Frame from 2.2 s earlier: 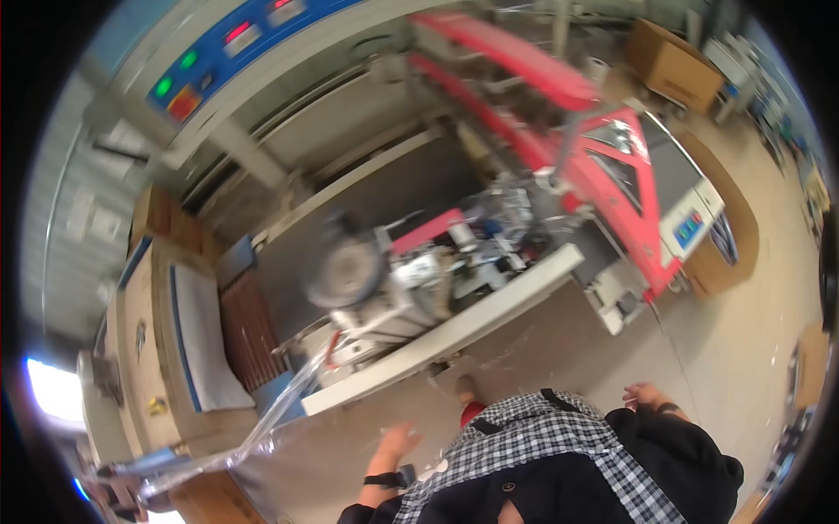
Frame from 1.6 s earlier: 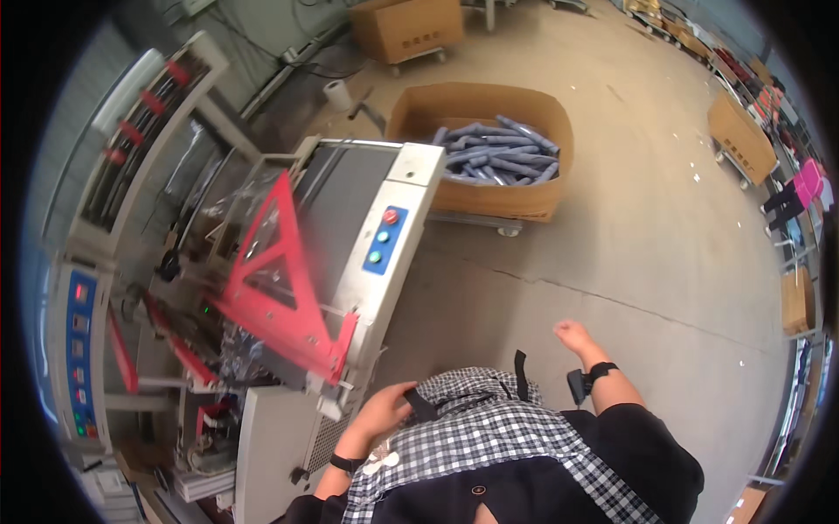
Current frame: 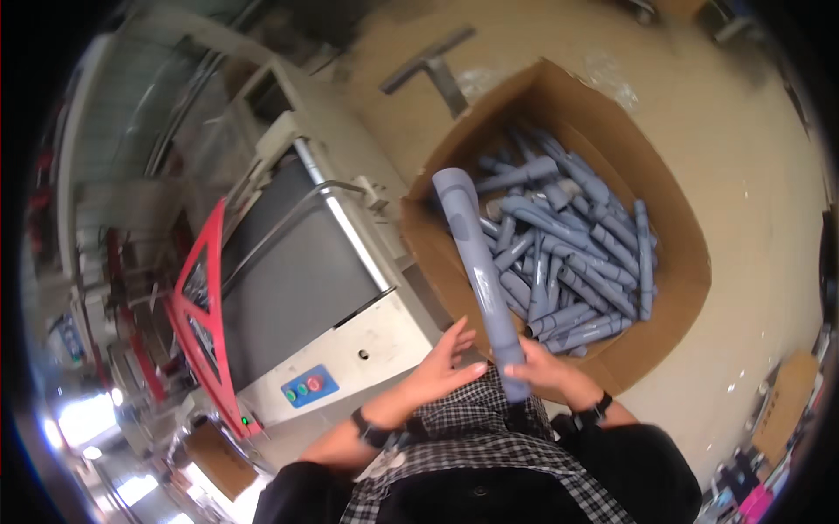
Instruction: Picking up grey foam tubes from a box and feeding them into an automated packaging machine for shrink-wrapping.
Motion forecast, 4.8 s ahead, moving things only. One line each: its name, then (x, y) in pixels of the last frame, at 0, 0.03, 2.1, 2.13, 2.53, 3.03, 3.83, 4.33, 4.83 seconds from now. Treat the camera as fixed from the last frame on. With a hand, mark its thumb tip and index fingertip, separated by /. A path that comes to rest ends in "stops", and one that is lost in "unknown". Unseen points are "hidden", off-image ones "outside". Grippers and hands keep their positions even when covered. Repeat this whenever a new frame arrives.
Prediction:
grey rolled tube: (551, 225) (551, 225) (554, 229) (555, 230) (554, 241) (368, 225) (315, 195) (286, 202) (261, 217)
left hand: (478, 375)/(472, 336) (488, 361)/(474, 319) (303, 296)/(319, 285) (305, 297)/(321, 285) (325, 301)/(352, 286) (303, 279)/(361, 221) (234, 316)/(240, 311) (234, 332)/(242, 325) (246, 322)/(256, 311)
right hand: (501, 361)/(493, 338) (498, 382)/(489, 352) (524, 234)/(535, 216) (525, 233)/(535, 215) (549, 245)/(554, 220) (446, 338)/(452, 281) (343, 208)/(324, 174) (310, 198)/(283, 175) (323, 166)/(316, 144)

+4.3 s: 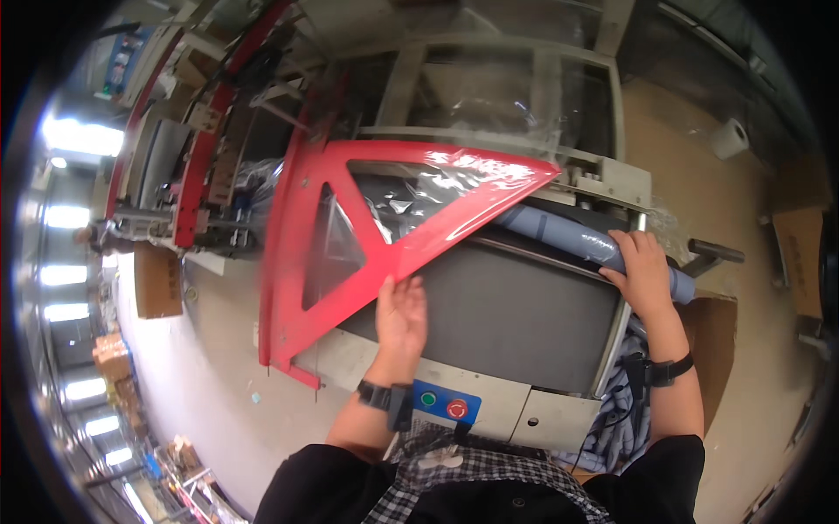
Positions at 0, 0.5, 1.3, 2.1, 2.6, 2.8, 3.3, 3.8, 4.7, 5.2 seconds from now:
grey rolled tube: (587, 245) (567, 236) (567, 236) (567, 236) hidden hidden hidden hidden hidden hidden
grey rolled tube: hidden hidden (575, 338) (616, 345) (598, 297) (602, 277) (580, 237) (544, 225) (390, 187) (390, 187)
grey rolled tube: (651, 332) (651, 332) (651, 332) hidden hidden hidden hidden hidden (642, 327) (650, 396)
left hand: (383, 273)/(393, 270) (430, 293)/(445, 287) (568, 385)/(564, 372) (627, 404)/(631, 370) (421, 238)/(427, 238) (399, 273)/(403, 270) (402, 254)/(411, 249) (400, 268)/(403, 265) (536, 355)/(531, 339) (607, 427)/(625, 409)
right hand: (610, 273)/(616, 233) (650, 276)/(662, 256) (565, 357)/(572, 356) (593, 413)/(621, 384) (619, 346)/(639, 316) (628, 321)/(645, 287) (599, 263)/(604, 225) (595, 246)/(598, 215) (650, 349)/(660, 332) (631, 428)/(646, 412)

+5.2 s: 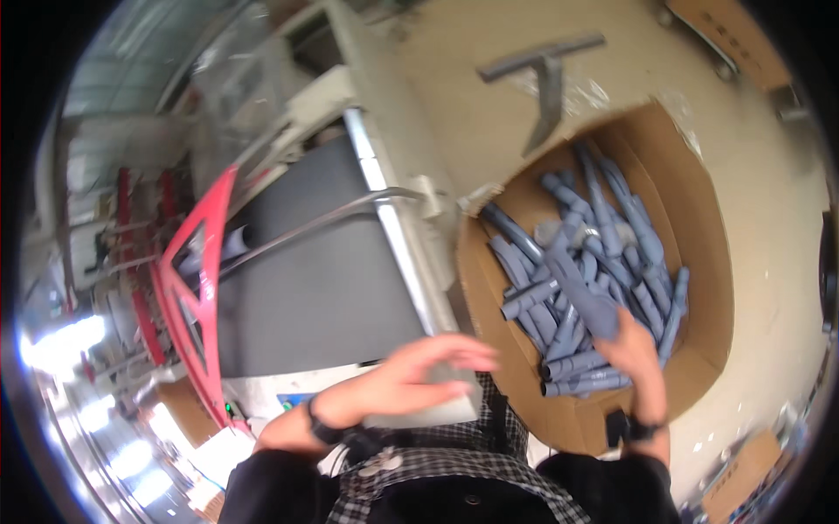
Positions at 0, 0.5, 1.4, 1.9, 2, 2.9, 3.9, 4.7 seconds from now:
grey rolled tube: (586, 296) (432, 388) (310, 223) (273, 213) (254, 221) (232, 241) (232, 241) hidden
grey rolled tube: hidden hidden hidden hidden hidden (621, 322) (685, 344) (274, 261)
left hand: (465, 387)/(488, 351) (468, 455)/(507, 387) (209, 341)/(217, 337) (198, 336)/(214, 332) (209, 337)/(219, 333) (278, 407)/(284, 389) (455, 443)/(481, 410) (207, 317)/(199, 299)
right hand: (600, 342)/(619, 309) (511, 480)/(549, 334) (408, 227)/(383, 180) (361, 203)/(338, 165) (338, 208)/(317, 173) (590, 315)/(605, 309) (706, 395)/(723, 384) (434, 311)/(441, 254)

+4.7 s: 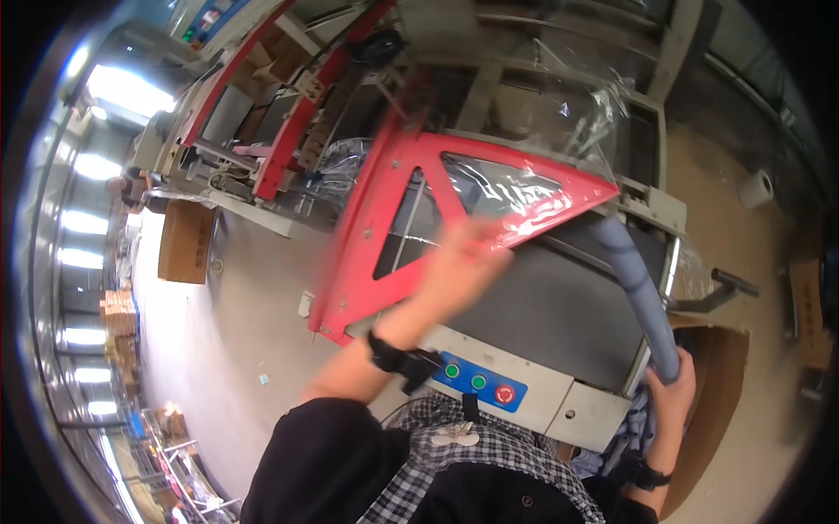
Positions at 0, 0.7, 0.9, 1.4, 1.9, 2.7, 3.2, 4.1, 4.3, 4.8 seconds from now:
grey rolled tube: (642, 295) (633, 259) (606, 238) (599, 233) (692, 307) (692, 307) hidden hidden hidden hidden
grey rolled tube: hidden hidden hidden hidden hidden (663, 447) (658, 357) (656, 291) (648, 273) (610, 233)
left hand: (500, 254)/(493, 227) (343, 215)/(357, 223) (330, 234)/(344, 239) (309, 244)/(319, 248) (518, 381)/(518, 370) (584, 426)/(591, 415) (671, 386)/(673, 368) (340, 215)/(349, 223) (324, 222)/(335, 227) (335, 235)/(348, 239)
right hand: (650, 373)/(677, 349) (664, 308)/(680, 280) (645, 283)/(658, 253) (654, 270)/(666, 246) (603, 431)/(606, 436) (661, 454)/(673, 453) (663, 469)/(694, 443) (665, 329)/(684, 302) (659, 304)/(672, 274) (626, 262)/(632, 229)

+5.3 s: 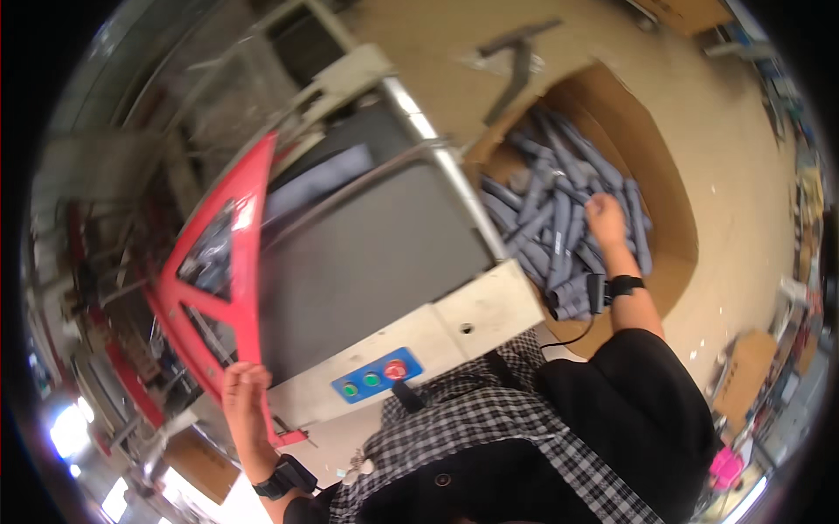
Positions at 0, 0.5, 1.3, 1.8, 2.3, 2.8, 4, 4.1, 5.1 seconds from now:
grey rolled tube: (527, 232) (516, 241) (606, 280) (398, 190) (391, 170) (350, 167) (356, 192) (356, 192) hidden
grey rolled tube: hidden (606, 264) hidden hidden hidden hidden (606, 262) (605, 263) (581, 312)
left hand: (245, 379)/(249, 370) (473, 363)/(472, 347) (591, 292)/(619, 244) (264, 306)/(228, 289) (211, 358)/(220, 350) (222, 367)/(234, 361) (466, 353)/(462, 342) (470, 352)/(465, 341) (507, 391)/(542, 326)
right hand: (585, 205)/(591, 201) (497, 255)/(506, 262) (640, 322)/(610, 300) (486, 239)/(483, 194) (483, 180)/(463, 135) (414, 160)/(386, 128) (577, 263)/(590, 243) (577, 259)/(588, 238) (683, 240)/(739, 187)

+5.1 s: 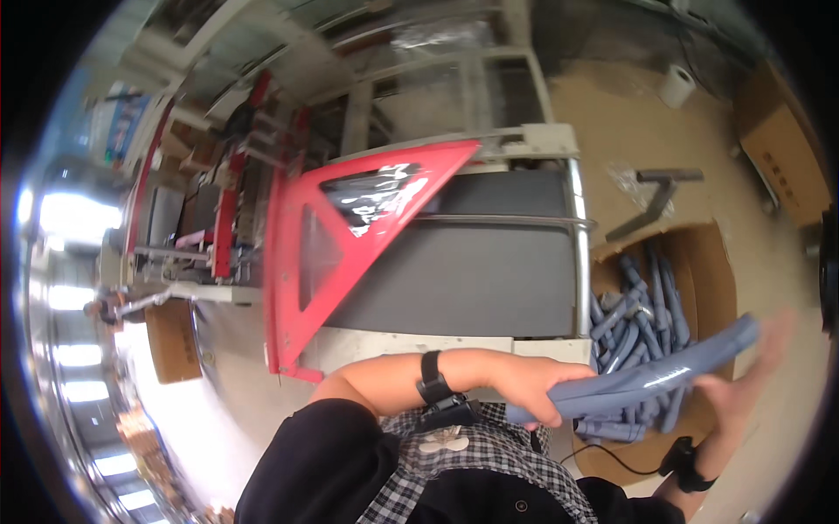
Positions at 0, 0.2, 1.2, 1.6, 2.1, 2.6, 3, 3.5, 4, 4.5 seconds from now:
grey rolled tube: (638, 383) (512, 356) (555, 206) (529, 192) (502, 203) (502, 203) (502, 203) hidden hidden hidden
grey rolled tube: hidden hidden hidden hidden hidden (631, 398) (647, 415) (615, 360) (499, 271) (580, 227)
left hand: (555, 421)/(604, 385) (479, 367)/(518, 376) (274, 281)/(284, 282) (286, 275)/(297, 277) (261, 290)/(264, 288) (513, 359)/(506, 352) (540, 387)/(538, 377) (594, 400)/(619, 336) (514, 304)/(534, 288) (281, 261)/(297, 278)
right hand: (726, 354)/(773, 321) (594, 368)/(590, 316) (593, 233)/(592, 197) (551, 212)/(549, 183) (655, 291)/(662, 285) (608, 395)/(623, 391) (639, 416)/(655, 409) (707, 434)/(707, 410) (566, 322)/(572, 273) (620, 265)/(626, 230)

